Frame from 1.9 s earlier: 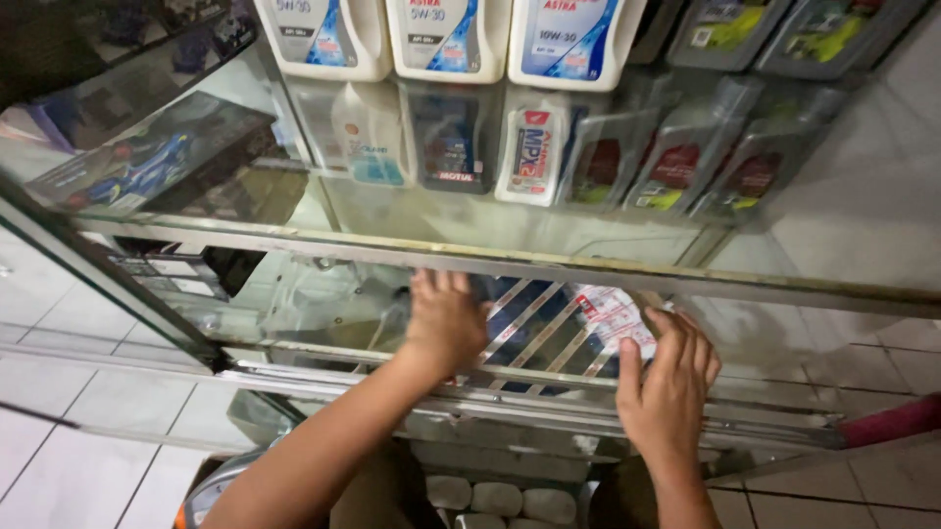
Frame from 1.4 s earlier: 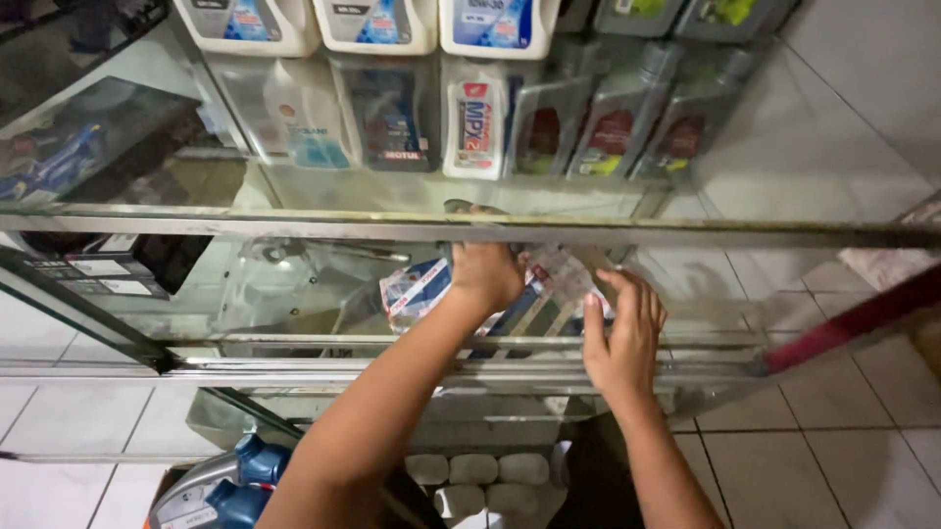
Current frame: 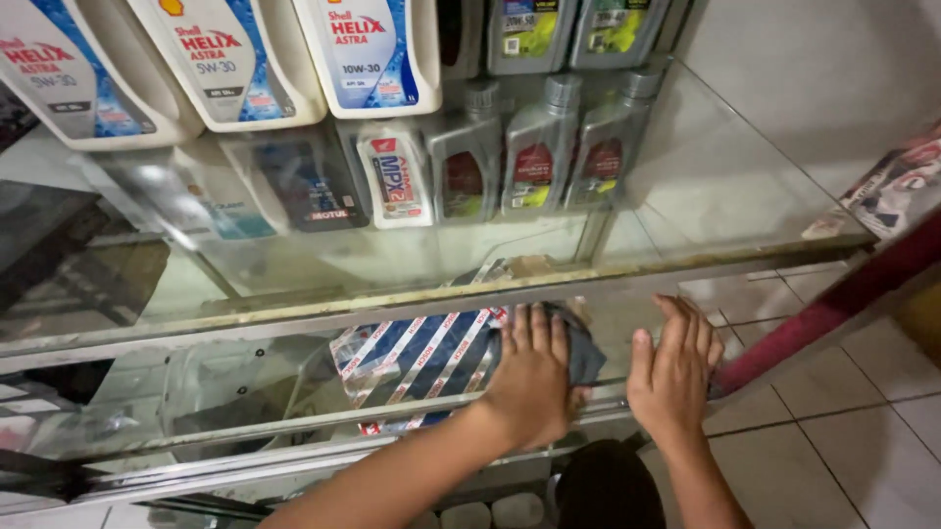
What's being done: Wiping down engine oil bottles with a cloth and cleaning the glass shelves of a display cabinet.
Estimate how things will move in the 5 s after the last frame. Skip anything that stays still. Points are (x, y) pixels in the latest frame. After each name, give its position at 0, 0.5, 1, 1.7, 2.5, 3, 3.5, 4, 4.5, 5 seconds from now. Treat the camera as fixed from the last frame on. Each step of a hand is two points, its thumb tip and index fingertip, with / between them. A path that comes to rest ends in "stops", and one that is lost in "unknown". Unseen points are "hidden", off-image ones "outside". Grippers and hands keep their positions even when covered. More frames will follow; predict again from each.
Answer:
dark grey and yellow cleaning cloth: (568, 347) (597, 250) (636, 301) (444, 361) (613, 288) (247, 402) (313, 269) (204, 300) (216, 379) (452, 255)
left hand: (592, 383)/(558, 315) (617, 274)/(601, 233) (669, 363)/(686, 317) (454, 400)/(444, 328) (188, 394)/(151, 369) (178, 397)/(133, 368) (173, 393)/(129, 368) (157, 397)/(109, 370) (185, 402)/(122, 379) (307, 380)/(253, 342)
right hand: (642, 330)/(658, 298) (642, 321)/(659, 292) (656, 362)/(670, 307) (513, 362)/(510, 332) (588, 314)/(592, 284) (229, 463)/(245, 380) (319, 298)/(310, 281) (232, 351)/(181, 303) (201, 458)/(218, 431) (443, 294)/(445, 255)

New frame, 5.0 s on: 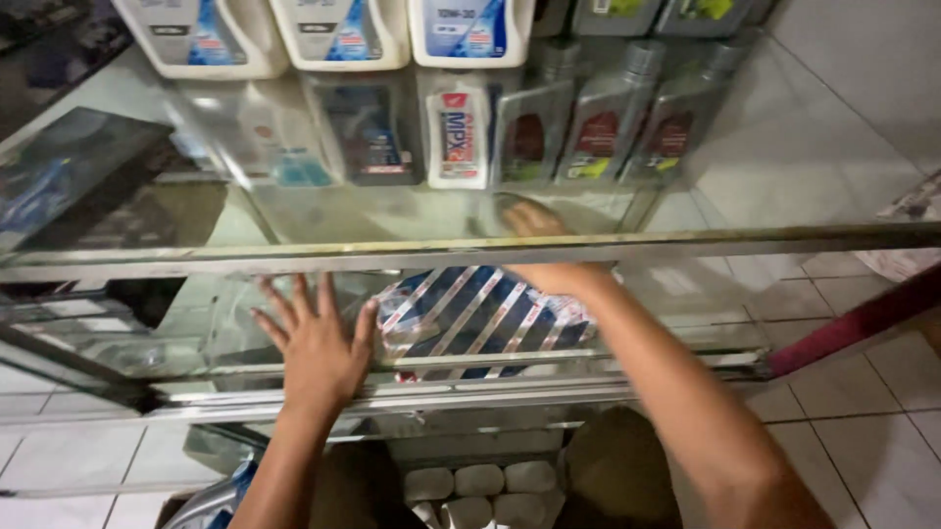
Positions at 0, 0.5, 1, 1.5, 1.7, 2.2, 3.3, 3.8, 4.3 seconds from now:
dark grey and yellow cleaning cloth: (515, 212) (592, 220) (408, 310) (701, 278) (675, 211) (416, 292) (530, 298) (435, 309) (354, 275)
left hand: (376, 310)/(327, 270) (366, 300)/(333, 274) (350, 303)/(333, 274) (362, 298)/(349, 249) (363, 296)/(347, 250) (366, 300)/(327, 272) (268, 318)/(215, 280) (261, 324)/(211, 284) (244, 322)/(203, 287)
right hand: (502, 248)/(507, 211) (554, 222)/(571, 238) (411, 336)/(406, 299) (631, 280)/(681, 266) (606, 208)/(670, 198) (402, 330)/(409, 281) (472, 325)/(501, 288) (426, 347)/(430, 290) (342, 312)/(375, 308)

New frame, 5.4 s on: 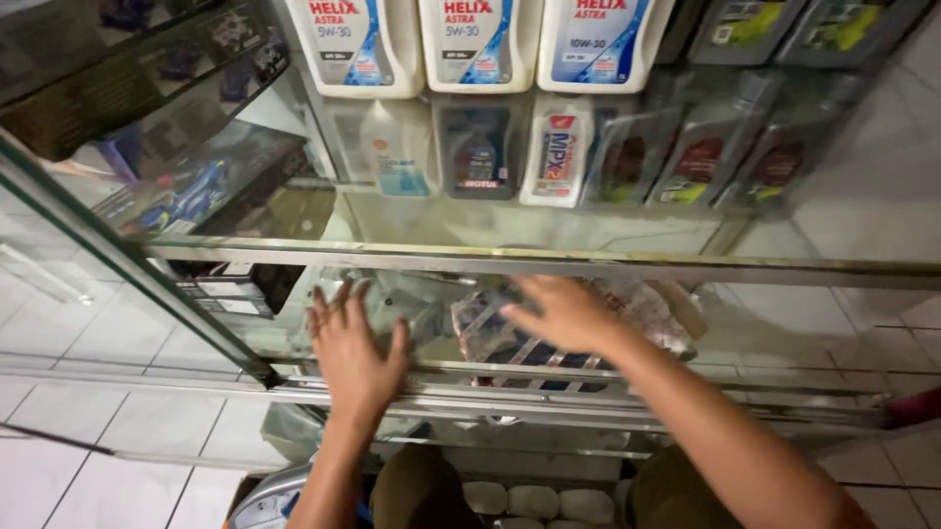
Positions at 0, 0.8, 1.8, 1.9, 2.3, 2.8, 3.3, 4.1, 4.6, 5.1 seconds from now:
dark grey and yellow cleaning cloth: (507, 301) (492, 224) (375, 235) (340, 286) (453, 275) (792, 254) (464, 290) (800, 307) (783, 314) (508, 301)
left hand: (409, 323)/(365, 283) (415, 302)/(389, 278) (400, 300)/(385, 264) (402, 301)/(384, 266) (460, 318)/(438, 277) (457, 304)/(438, 270) (455, 304)/(429, 270) (459, 303)/(430, 282) (464, 304)/(433, 284) (456, 301)/(422, 269)
right hand: (507, 315)/(513, 287) (474, 264)/(468, 220) (357, 244)/(358, 233) (374, 252)/(375, 238) (461, 284)/(467, 247) (748, 286)/(771, 269) (466, 329)/(460, 307) (764, 309)/(808, 306) (734, 305)/(769, 296) (513, 332)/(517, 292)

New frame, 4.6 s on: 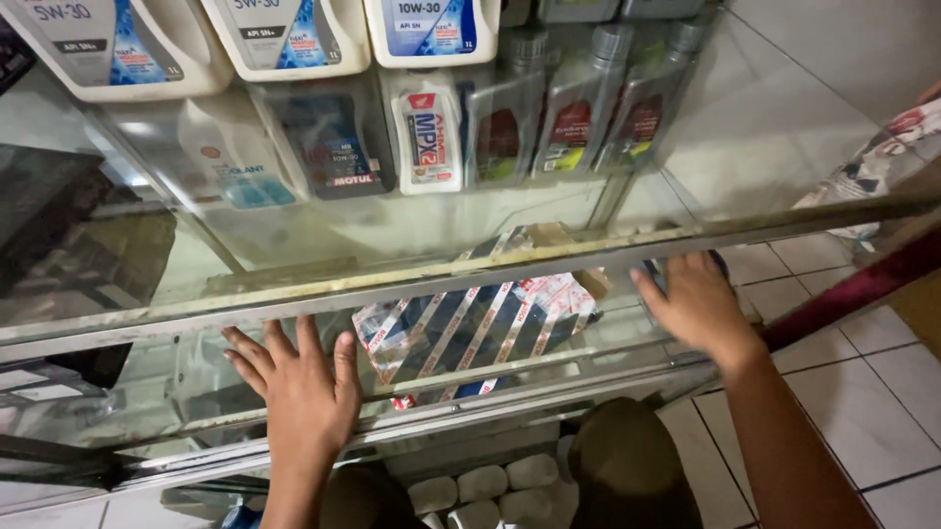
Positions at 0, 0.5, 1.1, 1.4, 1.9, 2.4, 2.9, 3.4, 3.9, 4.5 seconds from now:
dark grey and yellow cleaning cloth: (679, 270) (403, 320) (457, 225) (290, 358) (210, 264) (305, 366) (611, 256) (351, 244) (224, 333) (551, 234)
left hand: (348, 339)/(309, 320) (339, 338)/(289, 307) (276, 363)/(218, 325) (266, 369)/(207, 334) (205, 386)/(162, 344) (263, 365)/(212, 339) (323, 341)/(279, 312) (312, 338)/(269, 317) (295, 333)/(248, 308) (312, 337)/(256, 307)
right hand: (635, 271)/(664, 253) (415, 356)/(412, 306) (428, 263)/(438, 233) (319, 387)/(294, 346) (226, 299)/(196, 276) (325, 417)/(316, 387) (582, 288)/(605, 263) (318, 299)/(328, 244) (265, 330)/(245, 307) (506, 261)/(529, 224)

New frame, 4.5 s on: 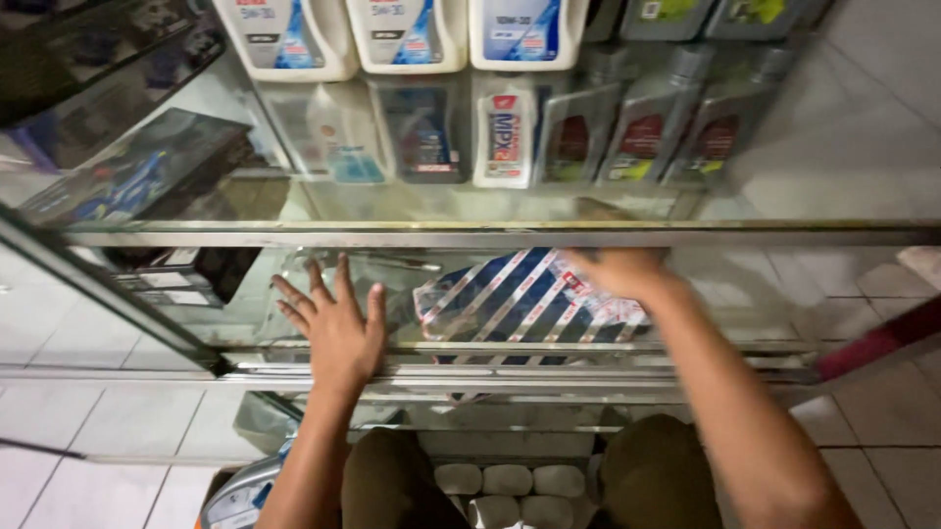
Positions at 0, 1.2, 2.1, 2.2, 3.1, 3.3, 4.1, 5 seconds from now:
dark grey and yellow cleaning cloth: (606, 235) (613, 294) (585, 287) (612, 277) (411, 233) (360, 210) (408, 290) (578, 289)
left hand: (384, 289)/(345, 257) (374, 282)/(335, 257) (386, 289)/(347, 258) (388, 289)/(350, 260) (356, 291)/(305, 266) (335, 291)/(285, 264) (388, 293)/(345, 257) (437, 288)/(396, 260)
right hand: (560, 253)/(587, 226) (607, 328)/(603, 297) (573, 323)/(574, 276) (595, 291)/(612, 248) (394, 272)/(382, 237) (340, 247)/(340, 207) (415, 334)/(410, 311) (558, 320)/(569, 278)

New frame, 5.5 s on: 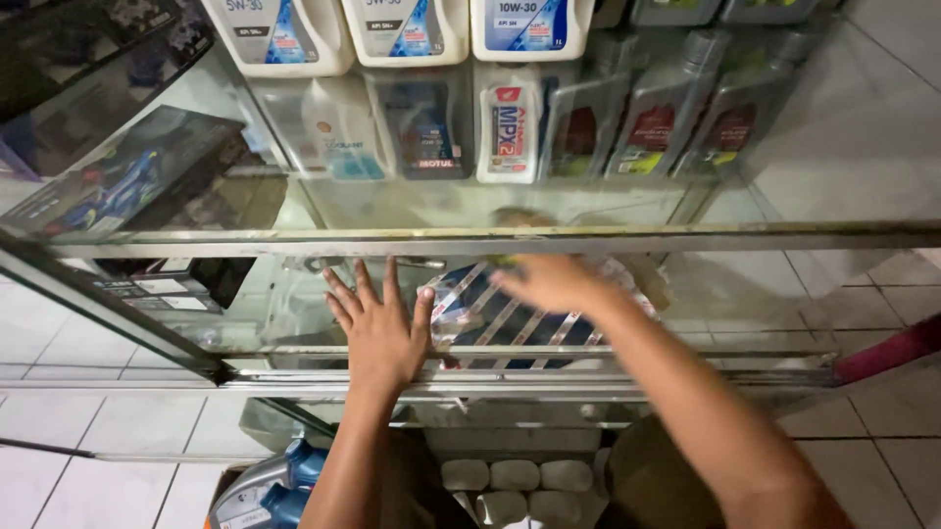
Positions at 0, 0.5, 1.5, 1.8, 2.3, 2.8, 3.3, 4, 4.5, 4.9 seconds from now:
dark grey and yellow cleaning cloth: (515, 247) (701, 290) (714, 261) (598, 228) (345, 218) (304, 274) (559, 209) (567, 290) (552, 293) (723, 260)
left hand: (433, 292)/(389, 262) (442, 299)/(394, 264) (335, 295)/(281, 260) (332, 293)/(287, 265) (324, 288)/(292, 270) (321, 284)/(296, 262) (400, 299)/(358, 259) (432, 294)/(388, 260) (426, 295)/(388, 262) (429, 289)/(393, 268)
right hand: (498, 286)/(522, 262) (663, 327)/(689, 288) (691, 271)/(715, 265) (585, 265)/(604, 298) (337, 260)/(324, 223) (332, 317)/(337, 305) (539, 245)/(557, 254) (534, 315)/(558, 273) (527, 325)/(548, 278) (694, 275)/(724, 284)

